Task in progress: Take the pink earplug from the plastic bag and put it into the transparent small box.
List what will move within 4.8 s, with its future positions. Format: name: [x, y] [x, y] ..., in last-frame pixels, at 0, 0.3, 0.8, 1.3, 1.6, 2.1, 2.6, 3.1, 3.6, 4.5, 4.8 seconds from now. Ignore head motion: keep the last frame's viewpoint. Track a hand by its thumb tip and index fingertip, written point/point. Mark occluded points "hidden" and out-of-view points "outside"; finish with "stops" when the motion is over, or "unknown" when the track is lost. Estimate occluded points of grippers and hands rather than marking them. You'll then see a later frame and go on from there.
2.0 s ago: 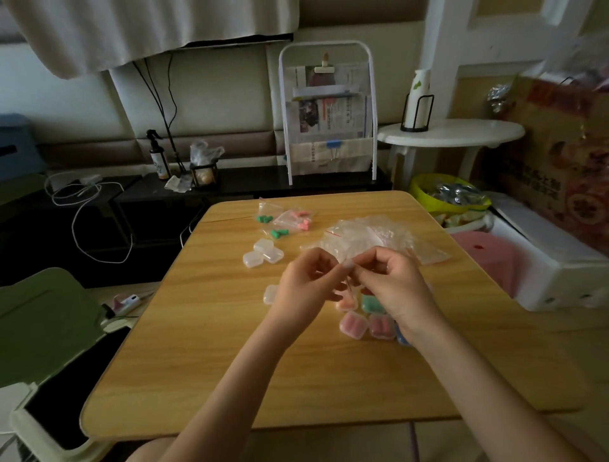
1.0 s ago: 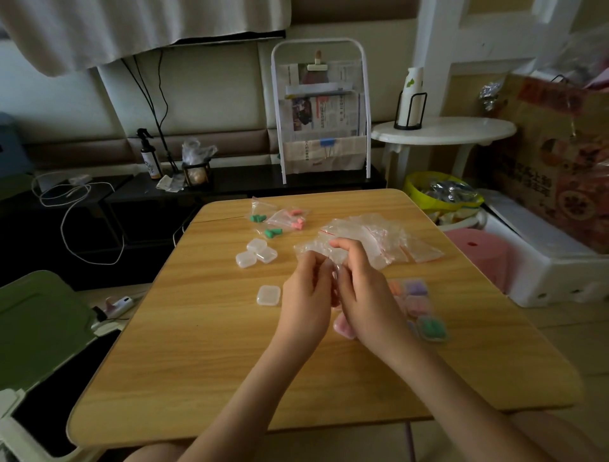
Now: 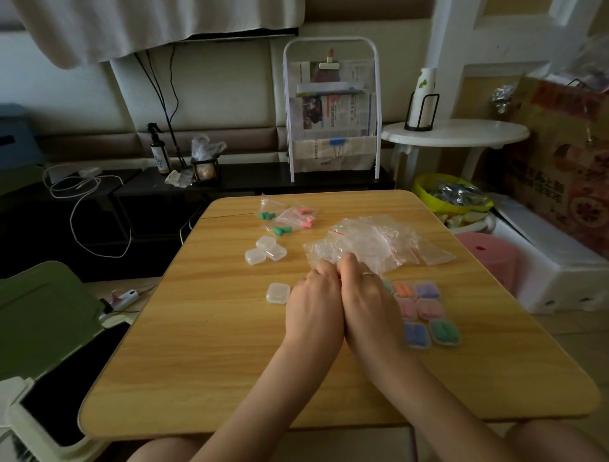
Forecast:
clear zip plastic bag: hidden hidden hidden [341, 247] [346, 261] [347, 263] [349, 267] [347, 270] [341, 266] [332, 261] [334, 259]
pair of pale pink earplugs: hidden hidden hidden [327, 256] [334, 259] [339, 262] [344, 265] [341, 267] [346, 268] hidden hidden
left hand: [327, 323]/[334, 302] [328, 306]/[334, 290] [340, 255]/[330, 277] [309, 240]/[306, 244] [327, 261]/[323, 263] [327, 264]/[328, 267] [323, 262]/[320, 264] [327, 266]/[318, 266] [312, 261]/[312, 252] [299, 265]/[311, 259] [298, 263]/[313, 257]
right hand: [337, 290]/[344, 269] [339, 288]/[345, 268] [337, 274]/[333, 301] [347, 265]/[338, 259] [344, 273]/[333, 233] [352, 278]/[337, 257] [341, 266]/[334, 260] [339, 276]/[330, 254] [347, 270]/[342, 251] [351, 263]/[350, 255] [350, 257]/[350, 250]

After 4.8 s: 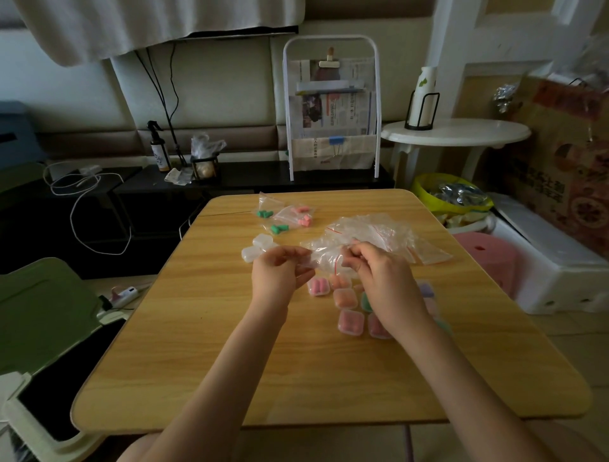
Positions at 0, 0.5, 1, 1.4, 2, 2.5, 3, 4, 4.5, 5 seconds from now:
clear zip plastic bag: [328, 257] [348, 247] [331, 247] [331, 247] hidden hidden hidden hidden hidden hidden
pair of pale pink earplugs: hidden hidden hidden hidden hidden [347, 275] [347, 273] hidden hidden [335, 270]
small transparent box: [269, 290] [269, 290] [276, 285] [281, 281] [321, 278] [321, 275] [328, 278] [331, 265] [343, 286] [334, 275]
left hand: [292, 261]/[307, 255] [323, 248]/[325, 233] [285, 284]/[296, 252] [292, 278]/[290, 264] [319, 277]/[330, 277] [317, 271]/[328, 272] [326, 269]/[335, 277] [324, 262]/[334, 266] [336, 283]/[353, 284] [327, 274]/[338, 276]
right hand: [344, 255]/[345, 248] [377, 246]/[372, 241] [362, 263]/[353, 247] [358, 277]/[347, 268] [342, 250]/[333, 265] [315, 281]/[317, 258] [315, 277]/[335, 265] [332, 262]/[326, 249] [351, 243]/[338, 254] [327, 264]/[331, 257]

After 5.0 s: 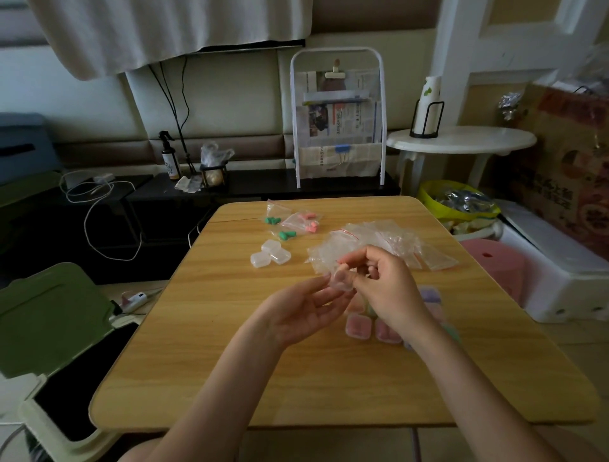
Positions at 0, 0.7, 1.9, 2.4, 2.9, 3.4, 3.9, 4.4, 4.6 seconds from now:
pair of pale pink earplugs: [343, 274] [346, 282] hidden [335, 283] [336, 280] [312, 284] [325, 298] [327, 307] [327, 310]
small transparent box: [343, 279] [336, 281] [329, 280] [334, 282] [336, 279] [312, 284] [325, 298] [321, 308] [327, 310]
left hand: [335, 278]/[346, 281] [330, 280]/[337, 284] [325, 277]/[330, 282] [332, 277]/[340, 286] [325, 263]/[343, 286] [313, 286]/[317, 289] [320, 291]/[317, 289] [321, 313]/[314, 304] [294, 279]/[287, 275]
right hand: [335, 269]/[339, 262] [365, 263]/[344, 255] [334, 282]/[330, 266] [341, 273]/[339, 246] [351, 257]/[337, 241] [353, 265]/[340, 251] [323, 299]/[324, 290] [315, 311]/[320, 305] [315, 298]/[316, 290]

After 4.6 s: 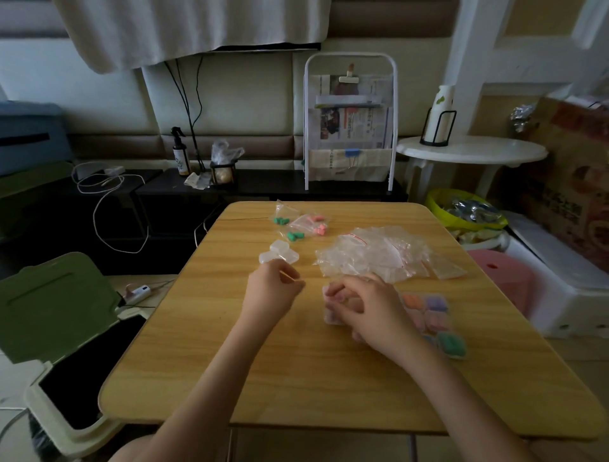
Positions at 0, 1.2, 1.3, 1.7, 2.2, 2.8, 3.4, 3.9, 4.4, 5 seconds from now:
clear zip plastic bag: [313, 226] [330, 206] [333, 203] [353, 232] [308, 304] [282, 273] [283, 270] [282, 268] [303, 283] [338, 275]
pair of pink earplugs: [320, 230] [332, 218] [336, 220] [354, 251] [326, 327] [284, 286] [284, 278] [284, 278] [302, 304] [337, 289]
small transparent box: [268, 258] [261, 261] [261, 260] [272, 283] [279, 323] stops
small transparent box: hidden [334, 259] [334, 259] [334, 259] [334, 259] [335, 259] [318, 254] [303, 250] stops
left hand: [302, 280]/[296, 276] [263, 263]/[266, 249] [265, 265]/[266, 247] [273, 300]/[280, 269] [307, 330]/[308, 293] [280, 272]/[274, 275] [278, 265]/[273, 269] [277, 264]/[275, 265] [303, 265]/[302, 266] [338, 254]/[334, 263]
right hand: [324, 300]/[325, 292] [340, 208]/[333, 210] [347, 207]/[337, 207] [350, 233]/[350, 233] [313, 312]/[308, 306] [339, 254]/[349, 261] [313, 248]/[341, 254] [301, 228]/[298, 222] [314, 256]/[312, 257] [333, 263]/[335, 264]

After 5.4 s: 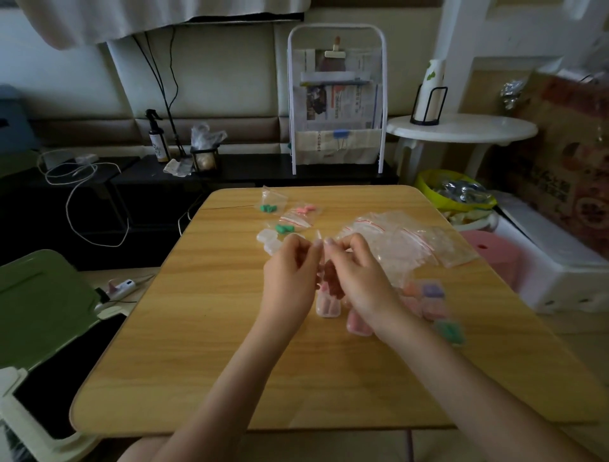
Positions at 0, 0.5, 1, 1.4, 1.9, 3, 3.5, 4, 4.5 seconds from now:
clear zip plastic bag: [323, 267] [323, 244] [325, 241] [325, 240] [323, 248] [317, 251] [327, 233] [329, 249] [323, 257]
pair of pink earplugs: [328, 288] hidden hidden hidden hidden [310, 253] [312, 232] [320, 244] [317, 251]
left hand: [317, 242]/[317, 259] [316, 239]/[317, 261] [318, 235]/[327, 260] [317, 236]/[327, 258] [317, 238]/[314, 264] [347, 255]/[335, 271] [306, 233]/[304, 231] [314, 242]/[303, 242] [308, 253]/[294, 249]
right hand: [326, 237]/[327, 254] [324, 240]/[324, 262] [324, 239]/[319, 259] [324, 238]/[318, 256] [322, 243]/[326, 260] [341, 279]/[329, 273] [324, 247]/[314, 220] [315, 253]/[310, 237] [317, 264]/[308, 238]

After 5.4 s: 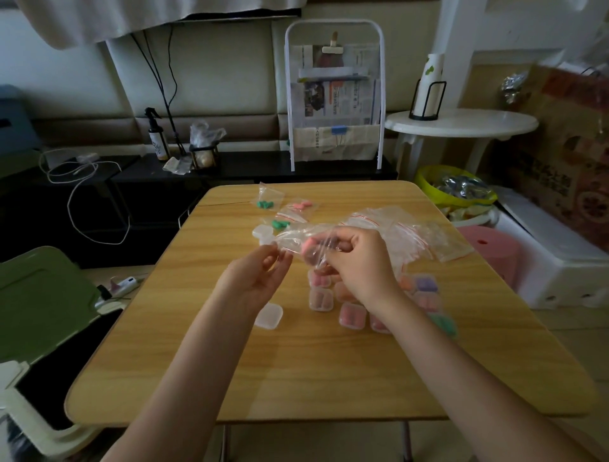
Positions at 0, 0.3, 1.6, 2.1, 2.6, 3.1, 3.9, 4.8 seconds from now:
small transparent box: [269, 316] [269, 316] [269, 316] [283, 275] [291, 277] [293, 285] [290, 267] [282, 254]
left hand: [282, 248]/[282, 248] [278, 248]/[275, 245] [268, 338]/[280, 291] [293, 285]/[294, 255] [309, 284]/[308, 248] [304, 298]/[305, 266] [293, 282]/[295, 252] [285, 241]/[298, 237]
right hand: [319, 247]/[309, 240] [322, 243]/[318, 242] [356, 271]/[327, 265] [327, 265]/[310, 266] [290, 251]/[302, 280] [303, 262]/[304, 290] [323, 236]/[314, 259] [304, 241]/[314, 240]

